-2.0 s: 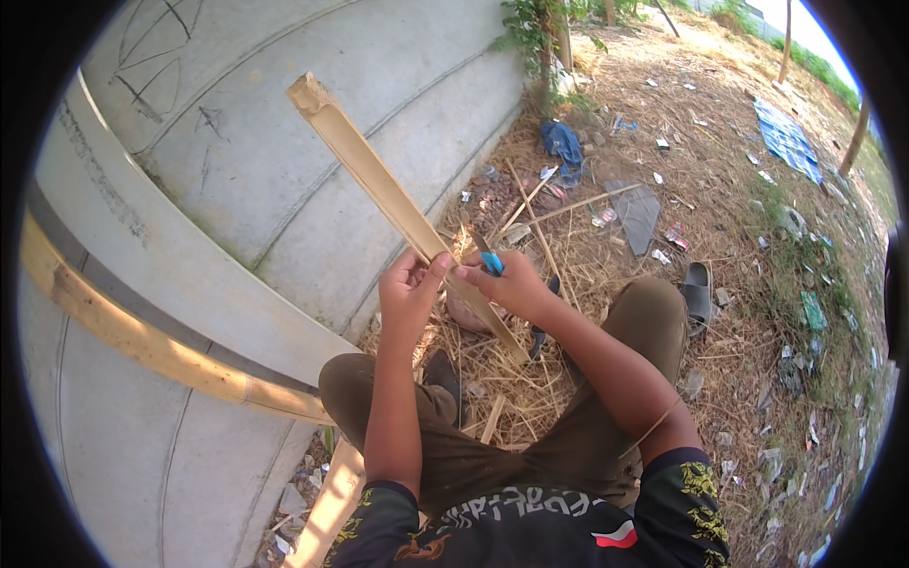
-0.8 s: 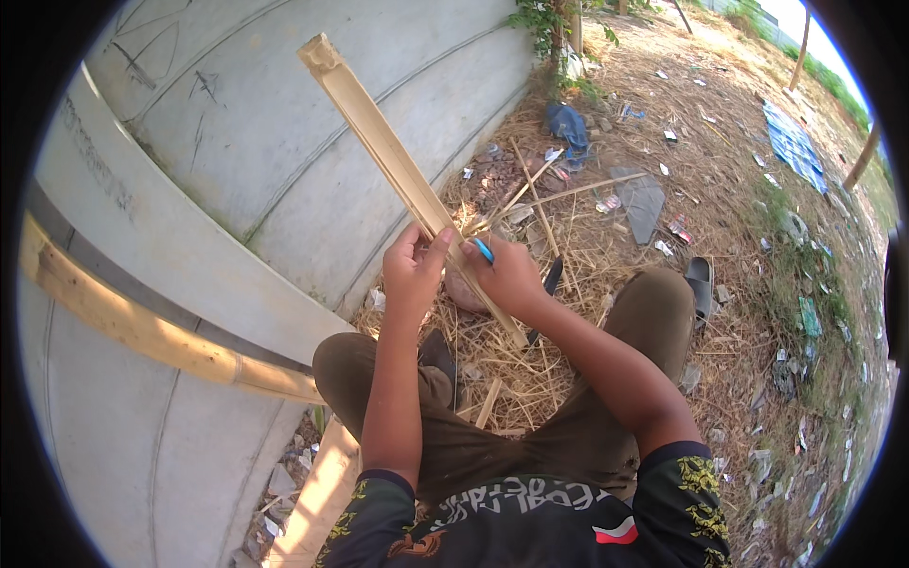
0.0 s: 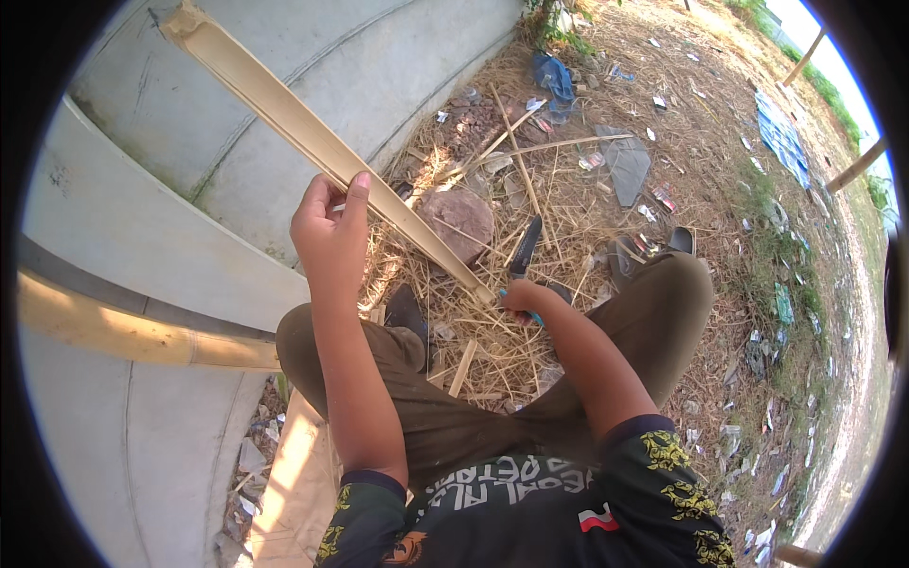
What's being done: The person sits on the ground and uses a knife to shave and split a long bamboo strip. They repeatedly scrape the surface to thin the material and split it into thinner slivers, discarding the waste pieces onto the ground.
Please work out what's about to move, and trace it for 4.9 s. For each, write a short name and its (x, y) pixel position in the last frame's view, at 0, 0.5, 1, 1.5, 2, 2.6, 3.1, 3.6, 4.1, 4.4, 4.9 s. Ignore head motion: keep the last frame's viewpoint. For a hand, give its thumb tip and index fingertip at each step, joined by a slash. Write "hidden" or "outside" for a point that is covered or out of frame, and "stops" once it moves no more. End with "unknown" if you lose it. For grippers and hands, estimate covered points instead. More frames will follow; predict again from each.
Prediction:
long bamboo strip: (348, 170) (320, 165) (348, 152) (385, 135) (398, 127) (392, 131) (367, 145) (370, 143) (387, 158) (378, 156) (418, 152)
blue utility cutter: (523, 307) (505, 345) stops
large black knife: (524, 251) (517, 253) (514, 252) (509, 253) (514, 250) (511, 256) (518, 253) (537, 239) (500, 312) (482, 309) (442, 306)
left hand: (360, 179)/(356, 187) (351, 181)/(345, 188) (390, 186)/(383, 182) (419, 181)/(413, 173) (438, 189)/(429, 173) (427, 187)/(416, 191) (400, 187)/(389, 192) (386, 171)/(382, 185) (393, 174)/(390, 184) (387, 185)/(380, 200) (432, 182)/(410, 175)
right hand: (501, 301)/(515, 311) (508, 292)/(521, 294) (505, 296)/(513, 296) (505, 292)/(513, 286) (512, 289)/(516, 287) (514, 288)/(520, 279) (514, 291)/(522, 287) (560, 244)/(567, 246) (580, 322)/(592, 315) (563, 318)/(576, 314) (493, 298)/(511, 298)

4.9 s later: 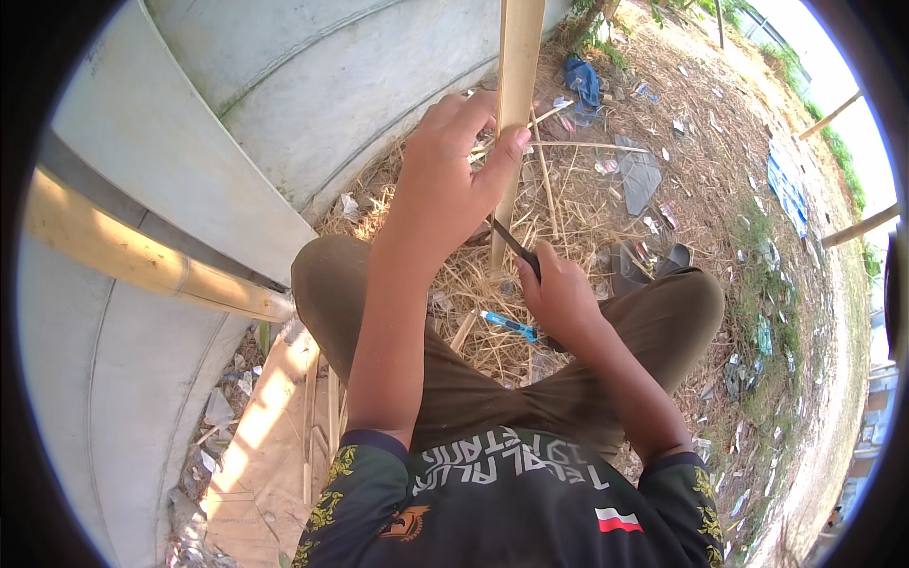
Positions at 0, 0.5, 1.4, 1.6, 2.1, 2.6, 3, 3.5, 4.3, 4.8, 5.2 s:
long bamboo strip: (516, 99) (559, 126) (515, 102) (529, 81) (564, 80) (627, 105) (661, 138) (617, 147) (380, 166) (352, 168) (328, 171)
large black knife: (514, 244) (507, 288) (498, 275) (494, 244) (540, 167) (618, 143) (682, 160) (744, 182) (545, 186) (531, 207) (462, 201)
thin bamboo sliver: hidden hidden hidden hidden hidden hidden hidden hidden (508, 167) (350, 136) (271, 132)
left hand: (524, 129)/(500, 119) (574, 151)/(558, 133) (535, 135)/(527, 119) (541, 132)/(525, 114) (445, 184)/(447, 195) (567, 249)/(570, 240) (522, 204)/(539, 205) (504, 140)/(520, 133) (251, 138)/(299, 157) unknown
right hand: (524, 265)/(540, 269) (510, 301)/(521, 306) (504, 291)/(513, 300) (503, 267)/(510, 281) (555, 221)/(554, 242) (624, 207)/(607, 235) (687, 211)/(664, 231) (727, 226)/(705, 243) (552, 248)/(563, 244) (531, 243)/(530, 263) (506, 250)/(520, 250)

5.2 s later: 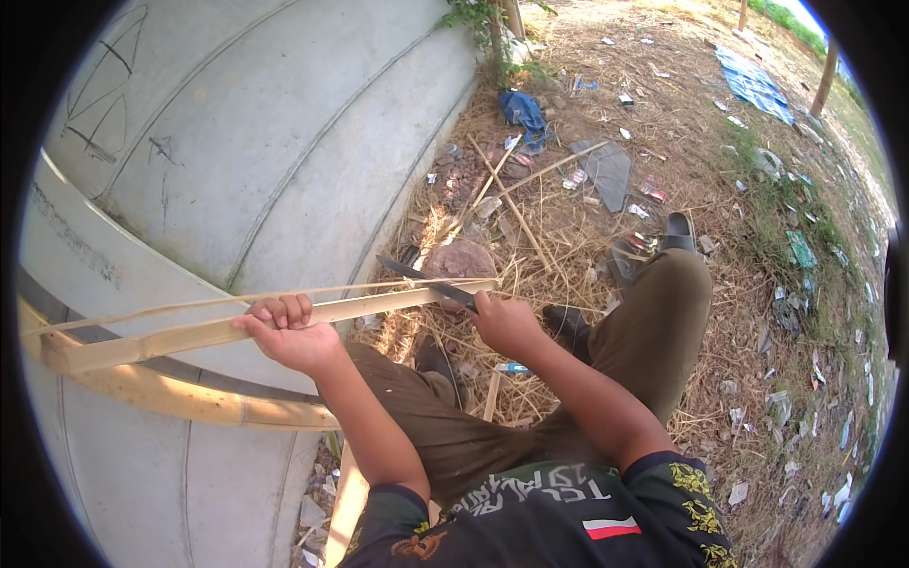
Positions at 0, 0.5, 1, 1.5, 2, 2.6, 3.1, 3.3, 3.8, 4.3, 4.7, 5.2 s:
long bamboo strip: (291, 318) (306, 319) (307, 326) (315, 287) (341, 243) (373, 256) (383, 261) (382, 257) (356, 260) (292, 324) (305, 332) (304, 313)
large black knife: (433, 284) (494, 281) (537, 268) (513, 225) (568, 228) (583, 142) (535, 207) (532, 205) (557, 150) (416, 269) (427, 251) (485, 244)
thin bamboo sliver: (256, 298) (373, 342) (472, 372) (582, 346) stops
left hand: (225, 322)/(264, 322) (223, 327)/(262, 327) (192, 405)/(213, 393) (230, 321)/(251, 298) (355, 236)/(356, 233) (286, 261)/(289, 258) (274, 269)/(279, 267) (267, 270)/(272, 265) (258, 266)/(276, 245) (200, 363)/(239, 367) (211, 367)/(253, 370) (261, 296)/(296, 314)
right hand: (488, 309)/(501, 303) (496, 299)/(506, 300) (543, 294)/(547, 301) (522, 254)/(527, 263) (599, 243)/(600, 238) (580, 183)/(601, 196) (564, 259)/(582, 240) (564, 249)/(583, 235) (570, 209)/(599, 209) (479, 285)/(498, 272) (488, 268)/(504, 256) (502, 268)/(516, 266)

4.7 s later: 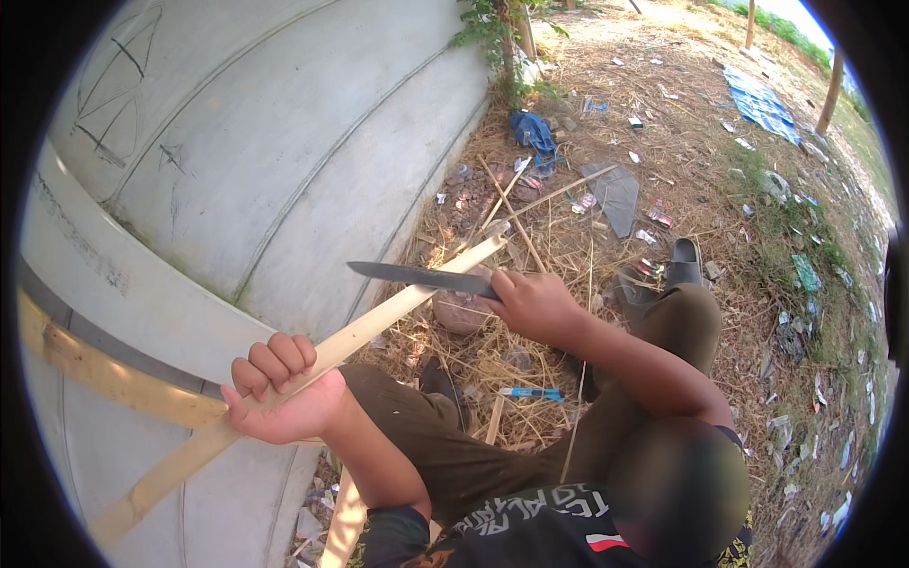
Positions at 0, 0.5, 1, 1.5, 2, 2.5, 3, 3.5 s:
long bamboo strip: (313, 362) (311, 343) (304, 290) (291, 241) (282, 269) (274, 277) (297, 264) (302, 259)
large black knife: (433, 280) (491, 272) (478, 310) (475, 324) (463, 312) (474, 287) (432, 265) (439, 265)
left hand: (218, 393)/(260, 396) (269, 325)/(303, 343) (316, 254)/(334, 276) (287, 216)/(311, 253) (270, 242)/(291, 274) (258, 252)/(277, 279) (294, 235)/(307, 267) (299, 230)/(310, 256)
right hand: (494, 298)/(510, 287) (508, 297)/(521, 294) (483, 325)/(493, 333) (478, 331)/(488, 336) (463, 324)/(475, 326) (480, 318)/(489, 330) (460, 304)/(471, 305) (458, 298)/(470, 300)

